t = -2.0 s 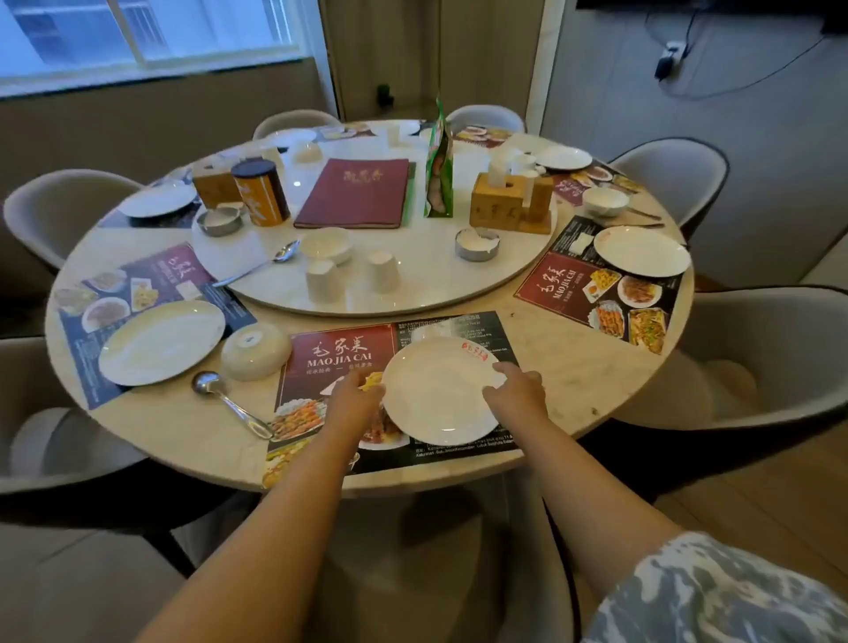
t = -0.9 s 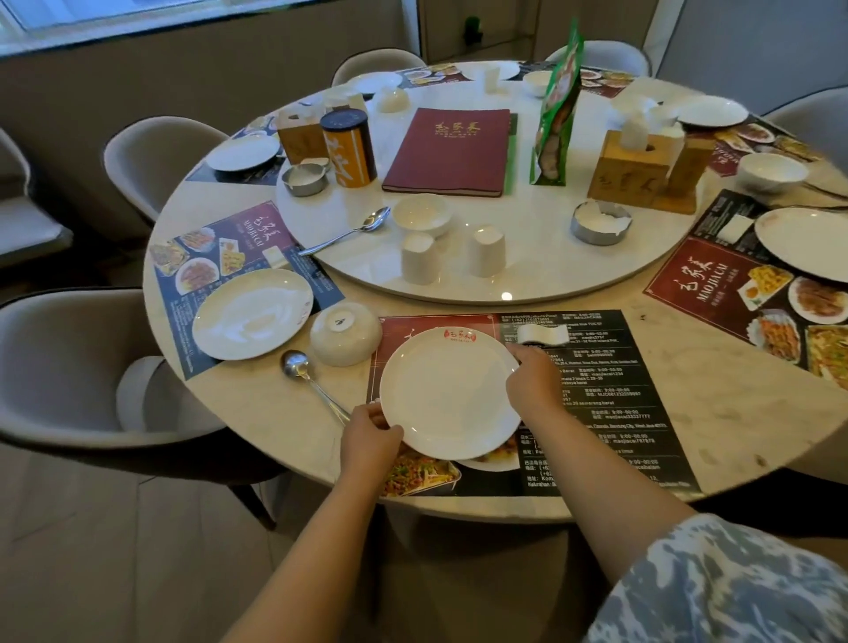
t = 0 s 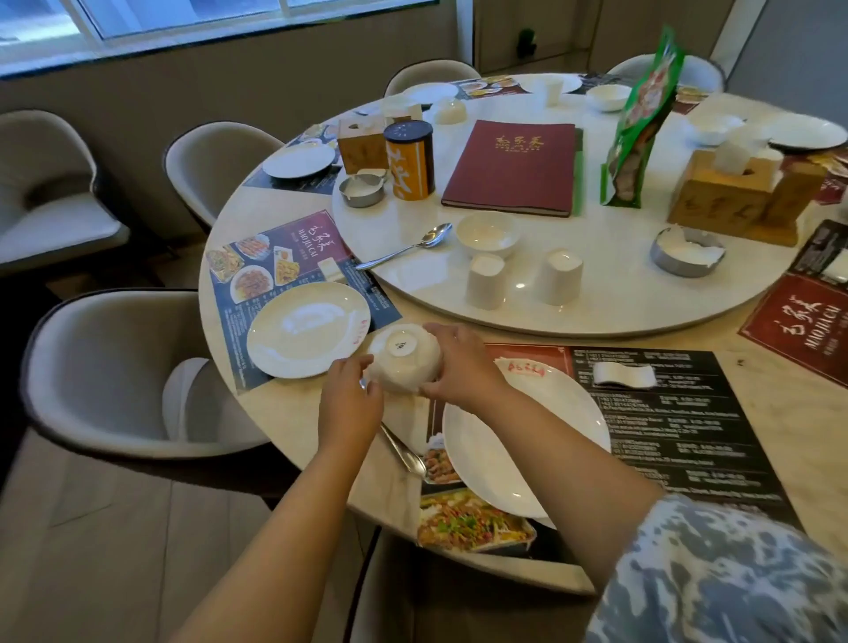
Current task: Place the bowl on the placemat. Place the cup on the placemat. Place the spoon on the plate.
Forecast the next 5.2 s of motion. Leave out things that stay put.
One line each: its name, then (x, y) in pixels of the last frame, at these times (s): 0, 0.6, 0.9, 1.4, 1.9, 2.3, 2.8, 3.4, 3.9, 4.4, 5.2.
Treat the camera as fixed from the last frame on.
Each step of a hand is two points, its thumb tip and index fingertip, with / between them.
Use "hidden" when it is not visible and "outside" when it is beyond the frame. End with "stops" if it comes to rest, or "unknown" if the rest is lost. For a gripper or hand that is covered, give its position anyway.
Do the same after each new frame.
small white bowl: (405, 357) (409, 346) (500, 349) (674, 427) (683, 455) stops
small white cup: (559, 277) (559, 277) (559, 277) (559, 277) (559, 277) (559, 277) (555, 268) (606, 281) (695, 344) (694, 356) (699, 358)
left hand: (371, 383)/(371, 358) (364, 344)/(381, 326) (464, 309)/(480, 297) (626, 395)/(625, 385) (628, 427)/(628, 413) (599, 372)/(612, 366) (533, 317)/(535, 306) (571, 285)/(594, 298) (677, 320)/(688, 330) (670, 339)/(685, 341) (353, 436)/(354, 407)
right hand: (417, 387)/(426, 323) (402, 377)/(416, 311) (525, 326)/(501, 335) (751, 429)/(717, 426) (755, 452)/(729, 437) (693, 368)/(684, 359) (553, 277)/(571, 233) (616, 295)/(648, 259) (709, 373)/(722, 323) (710, 382)/(727, 333) (428, 423)/(415, 410)

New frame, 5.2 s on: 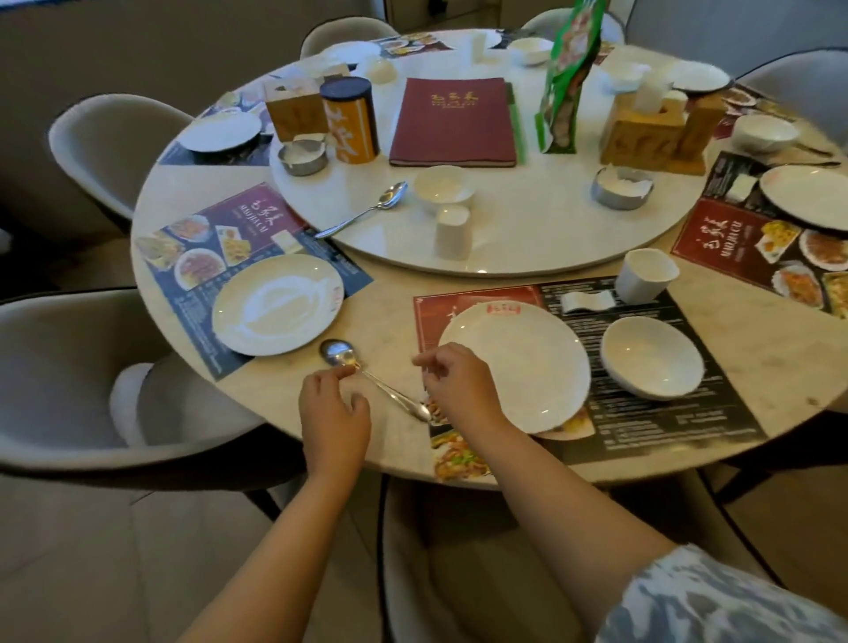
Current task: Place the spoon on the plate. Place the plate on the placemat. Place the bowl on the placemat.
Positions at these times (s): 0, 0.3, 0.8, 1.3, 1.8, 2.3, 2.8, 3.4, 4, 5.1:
metal spoon: (374, 379) (361, 369) (498, 376) (515, 394) (524, 408) stops
white plate with red logo: (277, 304) (277, 304) (277, 304) (277, 304) (277, 304) (278, 304) (252, 305) (206, 236) (202, 230) (198, 229)
left hand: (355, 395)/(349, 368) (350, 408)/(328, 376) (445, 389)/(441, 358) (464, 399)/(452, 360) (358, 370)/(368, 347) (217, 328)/(208, 295) (180, 330)/(187, 303) (151, 263)/(146, 247) (156, 257)/(150, 242) (382, 173)/(396, 162)
right hand: (428, 368)/(413, 358) (381, 385)/(378, 377) (509, 396)/(504, 379) (527, 414)/(528, 396) (410, 377)/(410, 366) (303, 335)/(328, 318) (293, 329)/(295, 310) (249, 241)/(245, 233) (251, 233)/(250, 227) (440, 173)/(432, 168)

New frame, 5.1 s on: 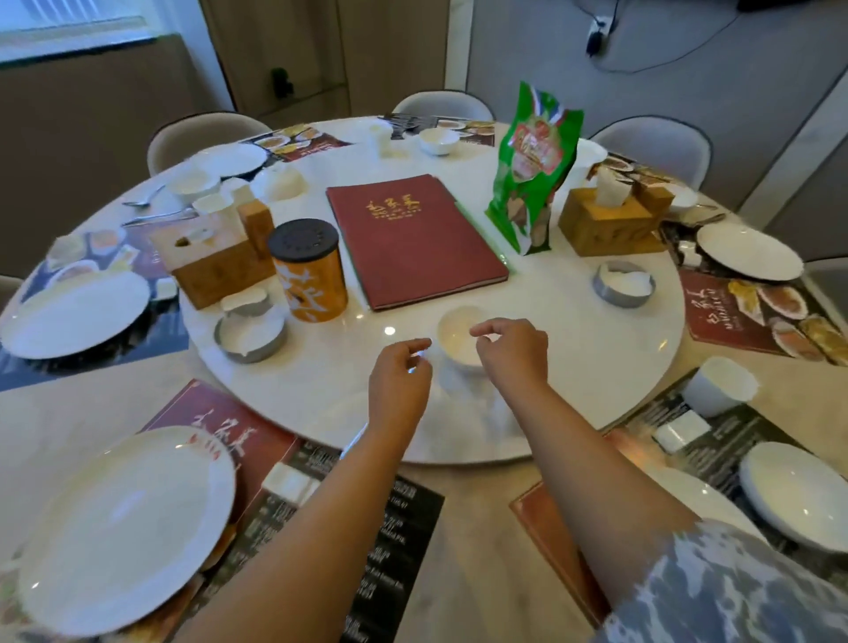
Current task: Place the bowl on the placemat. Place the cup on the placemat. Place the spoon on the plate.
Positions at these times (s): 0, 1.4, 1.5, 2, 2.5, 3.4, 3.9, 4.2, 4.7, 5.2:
small white bowl: (465, 337) (296, 590) (286, 606) (289, 616) stops
small white cup: (522, 401) (522, 401) (522, 401) (522, 401) (529, 391) (433, 420) (389, 489) (391, 501) stops
left hand: (423, 359)/(430, 337) (225, 614)/(225, 567) (216, 628)/(218, 581) (245, 605)/(259, 561) (439, 463)/(452, 431) (403, 436)/(412, 431) (359, 482)/(364, 459) (359, 488)/(374, 467) (341, 453)/(330, 438) (326, 458)/(332, 455)
right hand: (491, 338)/(471, 330) (354, 600)/(340, 547) (345, 616)/(331, 561) (348, 595)/(349, 550) (501, 439)/(494, 407) (427, 437)/(452, 396) (373, 536)/(398, 473) (367, 542)/(387, 480) (405, 445)/(396, 442) (394, 417)/(381, 418)

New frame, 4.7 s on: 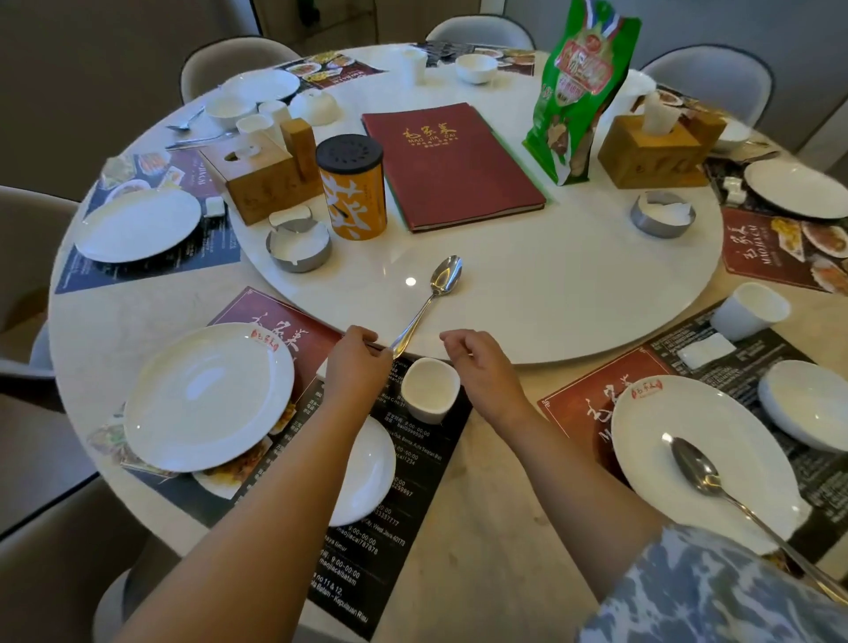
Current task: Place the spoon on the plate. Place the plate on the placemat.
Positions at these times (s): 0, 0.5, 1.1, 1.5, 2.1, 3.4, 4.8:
metal spoon: (425, 305) (415, 319) (289, 398) (242, 448) (246, 437) hidden hidden
white plate with red logo: (138, 224) (138, 224) (138, 224) (138, 224) (138, 224) (138, 224) (144, 178)
left hand: (388, 347)/(376, 336) (374, 350)/(379, 349) (192, 477)/(204, 482) (126, 449)/(130, 420) (88, 463)/(113, 436) outside (95, 189)/(109, 176)
right hand: (448, 337)/(438, 338) (436, 318)/(425, 317) (270, 422)/(276, 401) (233, 473)/(217, 466) (213, 457)/(215, 464) outside (174, 197)/(176, 183)

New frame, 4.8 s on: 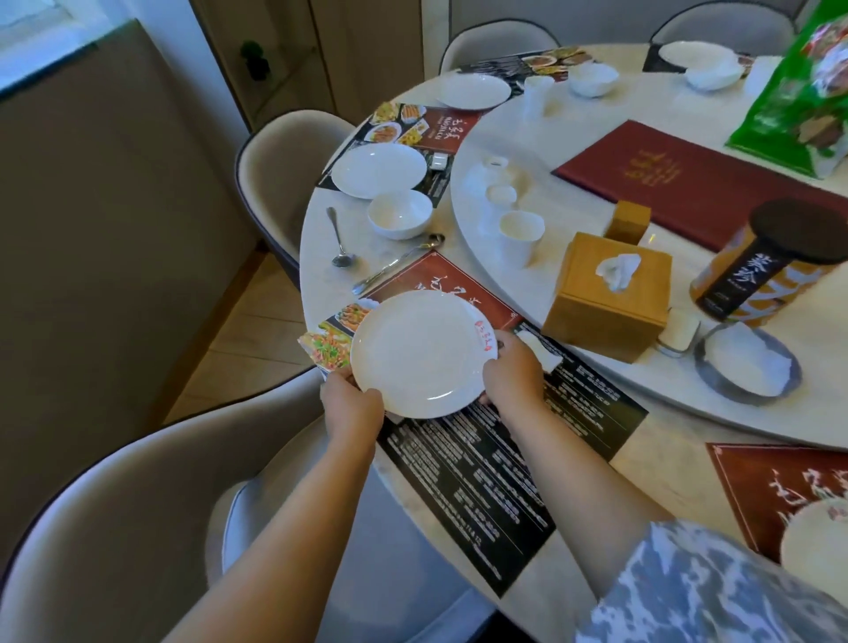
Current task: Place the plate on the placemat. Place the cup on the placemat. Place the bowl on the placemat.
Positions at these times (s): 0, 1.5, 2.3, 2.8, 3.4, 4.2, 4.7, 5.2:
white plate with red logo: (424, 353) (403, 332) stops
small white cup: (521, 237) (515, 231) (504, 281) (576, 392) (595, 389) stops
left hand: (369, 396)/(361, 369) (482, 248)/(490, 223) (452, 287)/(485, 268) (521, 391)/(563, 375) (547, 400)/(573, 376) (272, 431)/(299, 413) (205, 371)/(227, 350) (181, 270)/(203, 261)
right hand: (495, 363)/(480, 342) (513, 243)/(527, 193) (491, 289)/(527, 243) (554, 403)/(603, 365) (582, 404)/(635, 366) (316, 465)/(320, 435) (252, 392)/(245, 372) (223, 297)/(219, 276)

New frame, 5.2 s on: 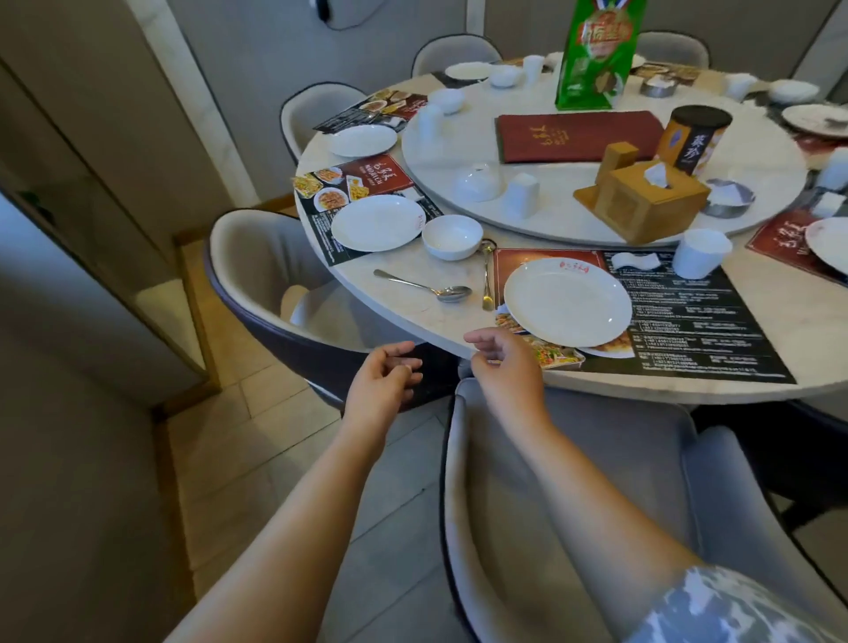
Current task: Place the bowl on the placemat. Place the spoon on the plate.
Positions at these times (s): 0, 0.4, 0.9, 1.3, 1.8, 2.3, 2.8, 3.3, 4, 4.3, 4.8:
small white bowl: (452, 236) (452, 236) (450, 235) (454, 239) (557, 242) (675, 285) (675, 293) (668, 290) stops
metal spoon: (488, 272) (488, 272) (488, 272) (488, 272) (488, 272) (488, 272) (488, 272) (488, 272) (487, 252) (514, 273) (550, 313)
left hand: (401, 367)/(412, 345) (411, 308)/(420, 291) (411, 236)/(414, 221) (424, 223)/(432, 218) (526, 220)/(539, 209) (634, 252)/(659, 260) (629, 264)/(656, 269) (501, 247)/(513, 241) (445, 270)/(460, 255) (463, 261)/(479, 255) (507, 286)/(521, 274)
right hand: (477, 353)/(466, 335) (474, 304)/(467, 290) (457, 245)/(474, 232) (461, 243)/(482, 231) (571, 257)/(592, 248) (698, 308)/(714, 302) (700, 311)/(722, 313) (542, 266)/(541, 257) (487, 263)/(490, 258) (509, 278)/(513, 277) (549, 320)/(546, 317)

